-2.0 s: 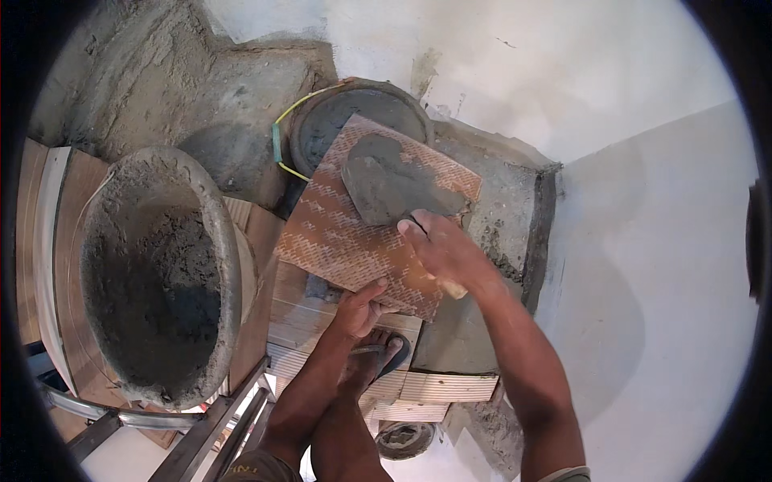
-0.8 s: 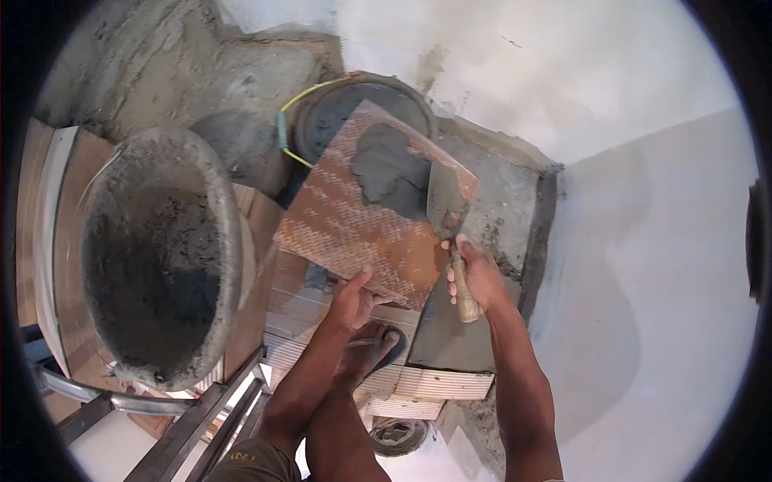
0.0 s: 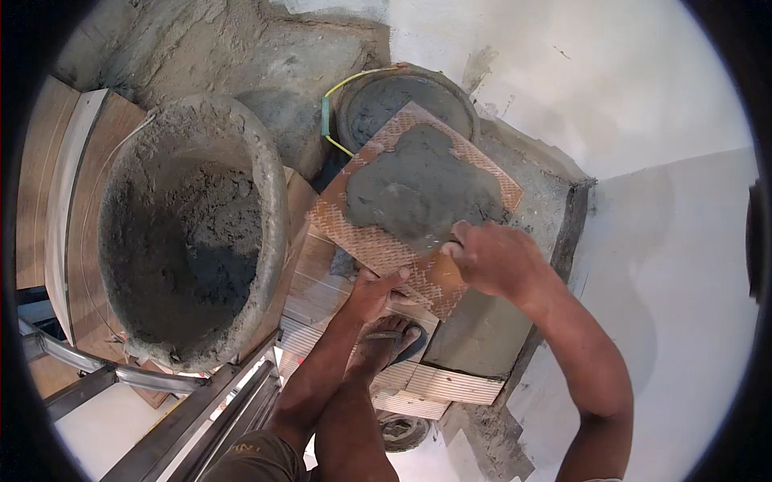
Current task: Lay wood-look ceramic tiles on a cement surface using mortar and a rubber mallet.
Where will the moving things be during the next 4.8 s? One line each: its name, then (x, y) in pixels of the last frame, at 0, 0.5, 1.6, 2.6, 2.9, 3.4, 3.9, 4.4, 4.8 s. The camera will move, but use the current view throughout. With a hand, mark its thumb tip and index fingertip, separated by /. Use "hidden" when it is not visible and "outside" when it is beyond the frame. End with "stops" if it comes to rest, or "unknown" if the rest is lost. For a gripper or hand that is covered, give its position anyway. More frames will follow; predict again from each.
wood-look ceramic tile: (417, 205) (413, 208) (415, 206) (412, 210) (416, 210) (414, 210) (415, 209) (410, 205) (411, 240)
trowel with wooden handle: (449, 237) (457, 282) (508, 243) (453, 244) (469, 267) (466, 230) (552, 194) (464, 116) (480, 139)
left hand: (403, 274)/(405, 255) (360, 250)/(389, 240) (355, 249)/(380, 240) (347, 248)/(373, 235) (350, 246)/(374, 239) (353, 245)/(375, 239) (382, 257)/(388, 253) (381, 269)/(380, 263) (369, 305)/(369, 280)
right hand: (447, 249)/(462, 241) (469, 291)/(480, 287) (514, 244)/(515, 257) (456, 252)/(463, 254) (479, 289)/(482, 266) (472, 235)/(484, 231) (549, 215)/(556, 199) (485, 139)/(483, 133) (542, 296)/(552, 276)

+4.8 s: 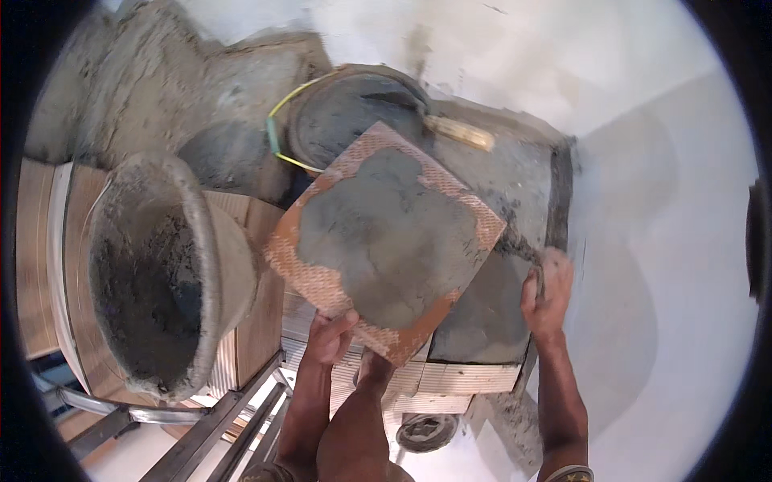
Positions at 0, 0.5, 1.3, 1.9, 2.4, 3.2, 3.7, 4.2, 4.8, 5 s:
wood-look ceramic tile: (384, 241) (436, 353) (463, 429) (543, 328) (499, 317) (497, 328) (497, 304) (551, 378) (507, 340) (486, 330)
left hand: (352, 314)/(350, 289) (351, 381)/(362, 349) (334, 342)/(379, 315) (479, 316)/(477, 295) (469, 258)/(452, 247) (546, 287)/(507, 270) (601, 389)/(602, 373) (457, 481)/(465, 469) (455, 345)/(441, 334) (448, 296)/(442, 295)
right hand: (534, 273)/(540, 250) (481, 382)/(490, 379) (501, 472)/(510, 472) (586, 391)/(581, 404) (493, 375)/(486, 380) (548, 380)/(543, 375) (561, 382)/(549, 368) (540, 331)/(531, 329) (499, 384)/(472, 356) (475, 385)/(449, 376)

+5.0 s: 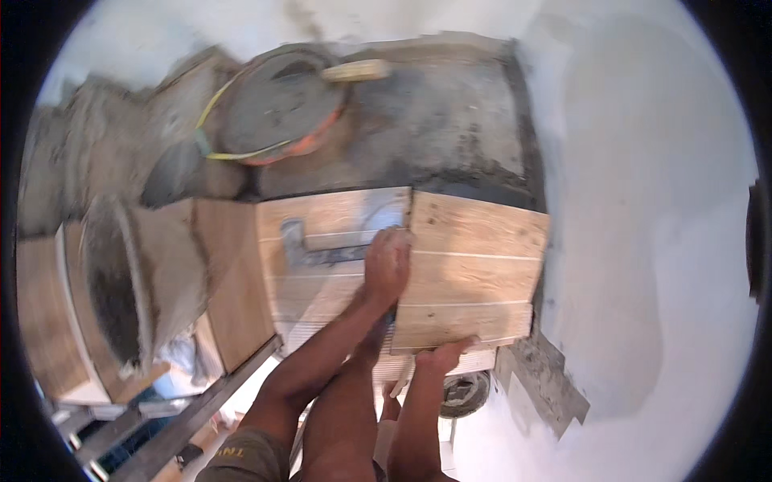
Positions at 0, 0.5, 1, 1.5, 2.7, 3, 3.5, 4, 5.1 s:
wood-look ceramic tile: (468, 271) (473, 253) (476, 252) (476, 253) (471, 251) (478, 251) stops
rubber mallet: (404, 374) (404, 374) (404, 374) (404, 374) (404, 374) (417, 370) (424, 366) (527, 307) (506, 259)
left hand: (411, 240)/(408, 241) (407, 216)/(407, 227) (428, 228)/(418, 229) (433, 239)/(415, 234) (408, 252)/(405, 227) (420, 237)/(414, 231) (425, 270)/(438, 214) (436, 283)/(434, 214) (449, 294)/(460, 225)
right hand: (480, 338)/(456, 332) (494, 309)/(473, 317) (501, 309)/(482, 313) (492, 316)/(477, 318) (468, 338)/(462, 346) (408, 375)/(418, 379) (415, 382)/(419, 388) (504, 332)/(499, 331) (493, 283)/(491, 287)

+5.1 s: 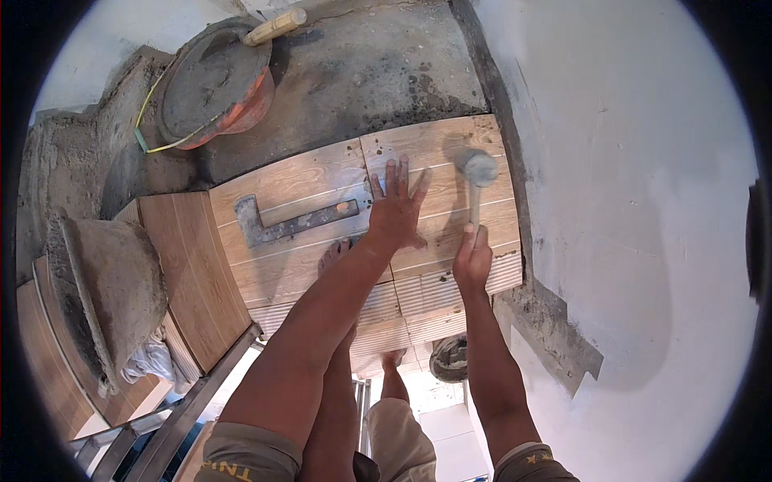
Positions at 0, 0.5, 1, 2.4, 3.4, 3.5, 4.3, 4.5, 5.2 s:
rubber mallet: (475, 195) (463, 174) (473, 182) (495, 217) (515, 214) (512, 208) (506, 183) (500, 173) (507, 220)
right hand: (469, 227)/(469, 233) (465, 207)/(469, 216) (472, 217)/(473, 222) (482, 250)/(484, 246) (493, 249)/(487, 252) (496, 248)/(486, 251) (490, 221)/(481, 228) (493, 219)/(483, 226) (500, 255)/(491, 259)

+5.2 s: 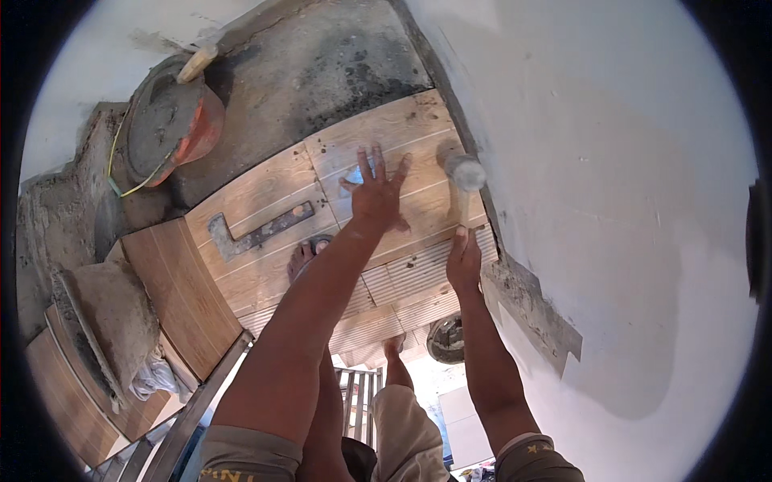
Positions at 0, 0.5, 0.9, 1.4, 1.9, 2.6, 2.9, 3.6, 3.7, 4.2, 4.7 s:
rubber mallet: (464, 196) (455, 193) (465, 197) (458, 211) (464, 191) (441, 191) (471, 171) (412, 136) (429, 148) (430, 146) (437, 145)
right hand: (467, 234)/(460, 238) (458, 227)/(455, 228) (453, 230)/(451, 231) (448, 235)/(447, 236) (458, 239)/(451, 244) (439, 234)/(437, 234) (446, 218)/(443, 224) (423, 184)/(426, 189) (424, 186)/(425, 187) (422, 186)/(422, 189) (430, 188)/(431, 190)

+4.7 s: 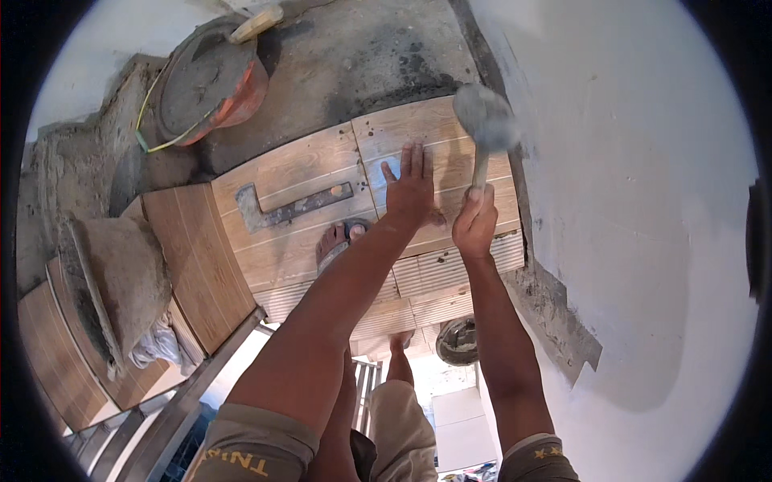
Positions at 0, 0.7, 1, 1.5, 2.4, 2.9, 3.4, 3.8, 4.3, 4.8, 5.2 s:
rubber mallet: (482, 147) (496, 173) (506, 206) (475, 216) (461, 237) (474, 226) (467, 198) (483, 181) (487, 190) (475, 204) (490, 236)
right hand: (473, 187)/(471, 189) (491, 224)/(484, 225) (488, 248)/(485, 247) (469, 261)/(468, 264) (450, 266)/(452, 268) (455, 253)/(455, 256) (459, 245)/(456, 246) (465, 227)/(461, 230) (475, 243)/(471, 243) (470, 253)/(467, 256) (471, 267)/(470, 270)

